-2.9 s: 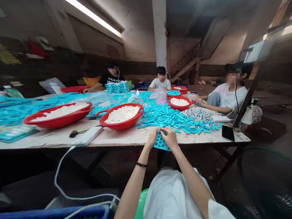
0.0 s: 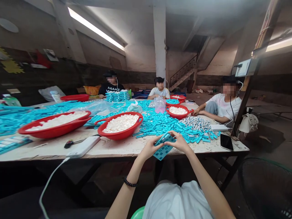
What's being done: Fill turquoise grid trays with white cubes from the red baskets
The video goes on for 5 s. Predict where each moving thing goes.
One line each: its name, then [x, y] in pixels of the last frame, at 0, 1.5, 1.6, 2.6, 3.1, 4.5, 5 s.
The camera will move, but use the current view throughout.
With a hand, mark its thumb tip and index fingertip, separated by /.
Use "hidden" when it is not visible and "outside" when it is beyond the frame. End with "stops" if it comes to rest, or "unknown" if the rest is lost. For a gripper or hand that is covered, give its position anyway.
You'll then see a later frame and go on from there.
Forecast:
left hand: [165, 143]/[166, 135] [166, 141]/[165, 140] [166, 142]/[166, 141] [127, 128]/[123, 131] [159, 132]/[157, 132] [172, 140]/[172, 140] [172, 140]/[171, 140]
right hand: [165, 142]/[166, 134] [172, 137]/[170, 136] [171, 138]/[169, 138] [169, 139]/[166, 138] [169, 139]/[167, 139] [174, 139]/[169, 135] [174, 140]/[168, 138]

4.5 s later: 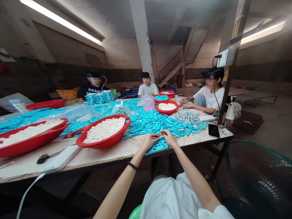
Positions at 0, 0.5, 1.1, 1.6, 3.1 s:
right hand: [164, 135]/[159, 133] [164, 136]/[158, 136] [164, 136]/[158, 135] [164, 136]/[158, 136] [185, 117]/[183, 116]

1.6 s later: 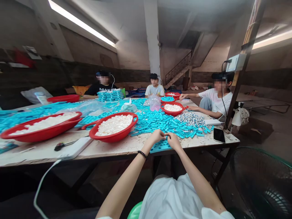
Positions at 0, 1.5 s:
right hand: [168, 136]/[163, 135] [190, 119]/[188, 118]

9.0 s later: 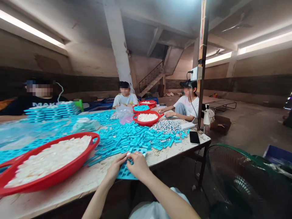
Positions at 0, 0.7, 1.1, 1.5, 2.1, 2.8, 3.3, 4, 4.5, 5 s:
turquoise grid tray: [130, 167] [139, 166] [138, 164] [139, 165] [139, 165] [143, 163] stops
small white cube: [129, 154] [137, 153] [137, 154] [139, 154] [141, 153] [148, 152] [148, 152] [148, 152] hidden hidden
small white cube: hidden hidden hidden hidden hidden hidden hidden [139, 150] [147, 152] [147, 151]
left hand: [129, 157]/[130, 155] [137, 155]/[138, 156] [137, 157]/[136, 157] [139, 156]/[139, 156] [140, 156]/[141, 156] [101, 142]/[106, 139] [80, 149]/[81, 151] [140, 150]/[140, 148] [148, 152]/[147, 151] [147, 152]/[146, 151]
right hand: [129, 162]/[126, 158] [136, 168]/[131, 167] [128, 176]/[124, 172] [122, 196]/[118, 183] [112, 214]/[109, 199] [121, 203]/[116, 208] [115, 209]/[117, 208] [122, 203]/[120, 209] [119, 209]/[117, 212] [118, 210]/[118, 213]

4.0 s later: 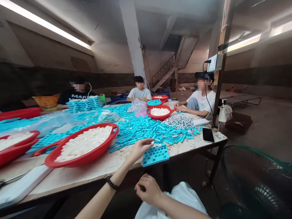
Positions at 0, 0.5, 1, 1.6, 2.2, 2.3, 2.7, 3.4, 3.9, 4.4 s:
small white cube: [152, 142] [160, 145] [159, 145] [160, 145] [160, 145] [162, 146] [161, 145] [161, 145] hidden hidden
left hand: [154, 143]/[153, 141] [160, 146]/[159, 144] [160, 145]/[159, 144] [161, 146]/[160, 145] [161, 146]/[161, 146] [161, 144]/[161, 144] [160, 144]/[160, 143] [161, 146]/[160, 145] [161, 146]/[162, 147] [163, 151]/[163, 146]
right hand: [138, 187]/[136, 192] [135, 192]/[134, 194] [135, 193]/[135, 195] [136, 194]/[135, 195] [136, 195]/[134, 196] [136, 195]/[134, 196] [136, 195]/[133, 197] [136, 197]/[133, 197] [135, 199]/[133, 200] [137, 200]/[134, 202]

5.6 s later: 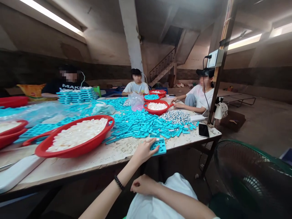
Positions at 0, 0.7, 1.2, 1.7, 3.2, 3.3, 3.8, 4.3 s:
left hand: [159, 146]/[158, 139] [158, 149]/[158, 139] [158, 148]/[156, 137] [158, 149]/[155, 137] [150, 144]/[142, 142] [150, 144]/[143, 142] [151, 143]/[145, 140] [147, 140]/[145, 137]
right hand: [134, 188]/[129, 192] [129, 211]/[126, 217] unknown

